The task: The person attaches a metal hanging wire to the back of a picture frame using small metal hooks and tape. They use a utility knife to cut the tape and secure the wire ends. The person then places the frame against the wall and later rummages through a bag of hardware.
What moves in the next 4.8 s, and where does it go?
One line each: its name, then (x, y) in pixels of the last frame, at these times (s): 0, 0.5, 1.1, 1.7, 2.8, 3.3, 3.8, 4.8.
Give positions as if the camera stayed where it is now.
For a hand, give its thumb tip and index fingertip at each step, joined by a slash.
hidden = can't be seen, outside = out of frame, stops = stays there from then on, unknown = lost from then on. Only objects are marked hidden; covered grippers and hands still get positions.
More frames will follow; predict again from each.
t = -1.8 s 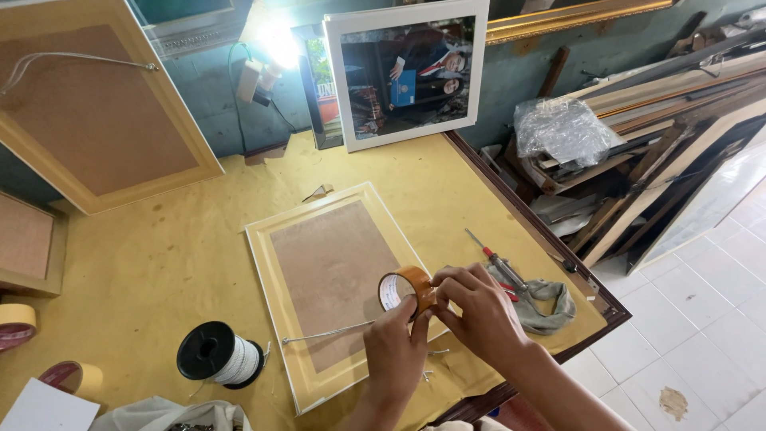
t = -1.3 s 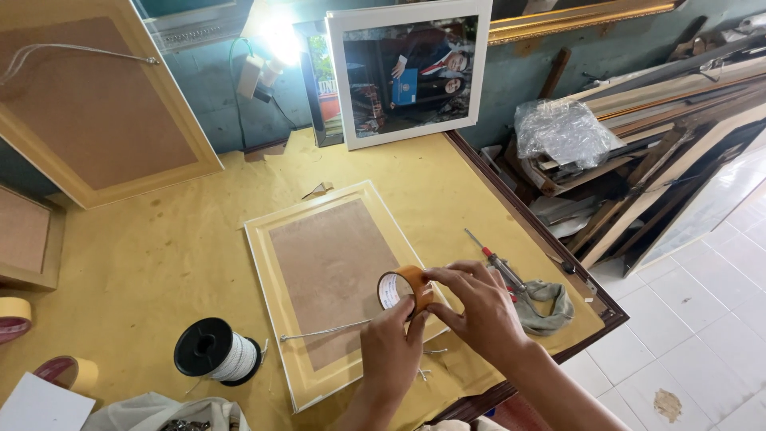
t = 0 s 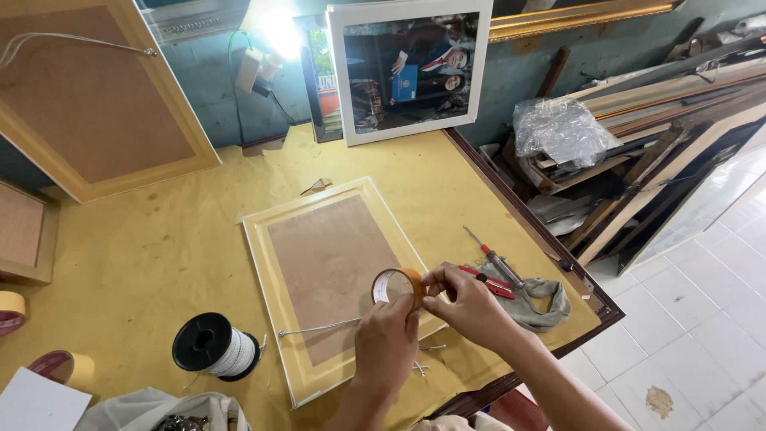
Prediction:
brown tape roll: (397, 290) (406, 314) (423, 329) (414, 325) (403, 325) (404, 324) (407, 335) (463, 300)
red utility knife: (488, 281) (488, 281) (488, 281) (473, 272) (443, 295) (438, 296) (444, 295) (476, 307)
small piece of brown tape: hidden hidden hidden hidden hidden hidden (400, 282) (434, 275)
left hand: (416, 311)/(407, 320) (409, 309)/(401, 325) (437, 326)/(422, 304) (420, 305)/(411, 284) (415, 309)/(402, 281) (415, 311)/(405, 289) (412, 307)/(398, 277) (443, 305)/(429, 279)
right hand: (427, 301)/(425, 290) (423, 300)/(425, 305) (434, 296)/(436, 302) (480, 289)/(484, 276) (448, 306)/(432, 283) (443, 308)/(427, 284) (447, 307)/(434, 284) (467, 309)/(460, 292)

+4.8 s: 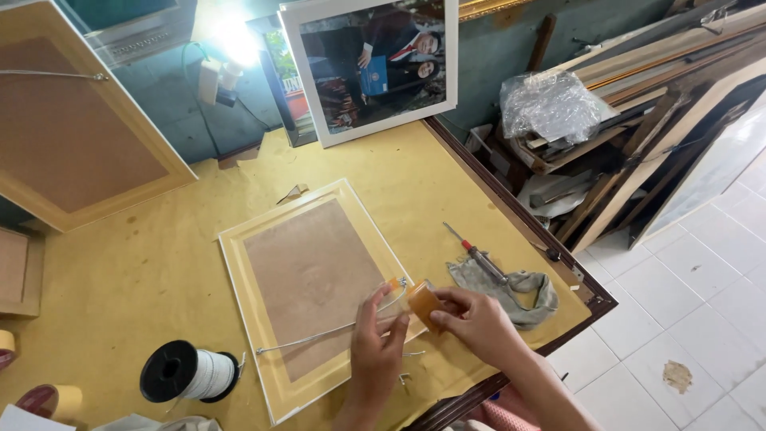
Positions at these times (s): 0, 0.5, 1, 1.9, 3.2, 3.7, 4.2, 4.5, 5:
brown tape roll: (427, 308) (457, 294) (484, 282) stops
red utility knife: (444, 314) (460, 317) stops
small piece of brown tape: (394, 285) (422, 276) (417, 283) (389, 281) (388, 276) (387, 271) (386, 275) (384, 278) (386, 282)
left hand: (404, 317)/(391, 289) (427, 309)/(403, 274) (419, 303)/(393, 276) (384, 288)/(387, 288) (379, 286)/(382, 294) (389, 298)/(387, 300) (388, 292)/(374, 280) (385, 290)/(381, 281) (385, 291)/(384, 286)
right hand: (433, 317)/(427, 298) (466, 285)/(463, 274) (418, 277)/(421, 284) (393, 278)/(392, 280) (389, 288)/(372, 264) (389, 275)/(376, 263) stops

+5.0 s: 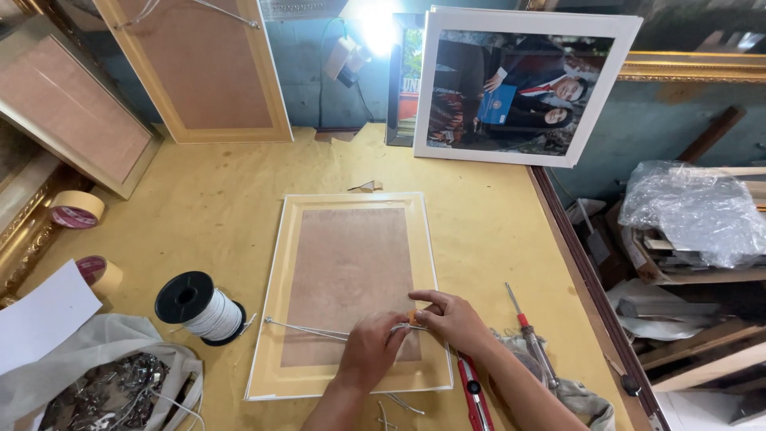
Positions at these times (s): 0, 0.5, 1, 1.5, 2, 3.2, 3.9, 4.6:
small piece of brown tape: (412, 318) (410, 316) (409, 325) (409, 327) (414, 337) (411, 324) hidden hidden
white hanging wire: (342, 335) (341, 337) (339, 339) (342, 338) (345, 338) (340, 339) (336, 339) (326, 349)
left hand: (407, 327)/(409, 321) (404, 327)/(399, 338) (402, 328)/(404, 333) (402, 327)/(396, 340) (404, 327)/(395, 341) (403, 327)/(400, 335) (403, 328)/(399, 334) (359, 370)/(355, 360)
right hand: (416, 312)/(408, 297) (416, 317)/(409, 293) (412, 333)/(409, 323) (411, 326)/(411, 325) (416, 341)/(421, 331) (416, 323)/(419, 327) (413, 326)/(409, 327) (401, 342)/(401, 340)

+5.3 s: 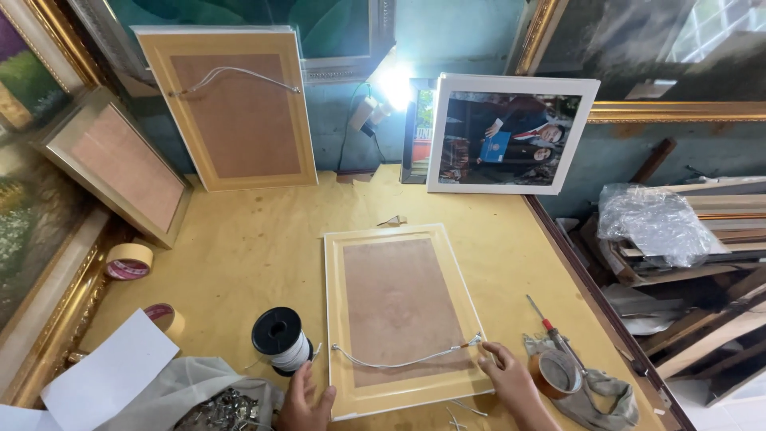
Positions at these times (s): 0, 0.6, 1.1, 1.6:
white frame with red auditorium photo: (401, 311) (402, 311) (408, 302) (401, 287)
small piece of brown tape: (463, 346) (460, 347) (479, 325) (481, 293)
white hanging wire: (399, 365) (395, 364) (412, 346) (415, 307)
left hand: (332, 389)/(307, 364) (336, 380)/(323, 372) (324, 363)/(311, 356) (293, 350)/(300, 343)
right hand: (480, 358)/(480, 345) (477, 346)/(473, 347) (516, 322)/(502, 326) (505, 289)/(487, 278)

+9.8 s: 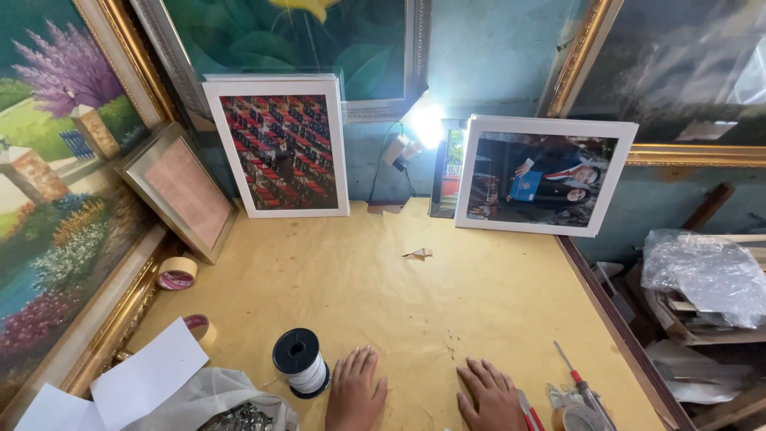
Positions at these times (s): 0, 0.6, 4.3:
white frame with graduation couple photo: (541, 177) (541, 177) (562, 192)
right hand: (461, 393)/(460, 367) (463, 394)/(464, 360) (569, 168)/(580, 171)

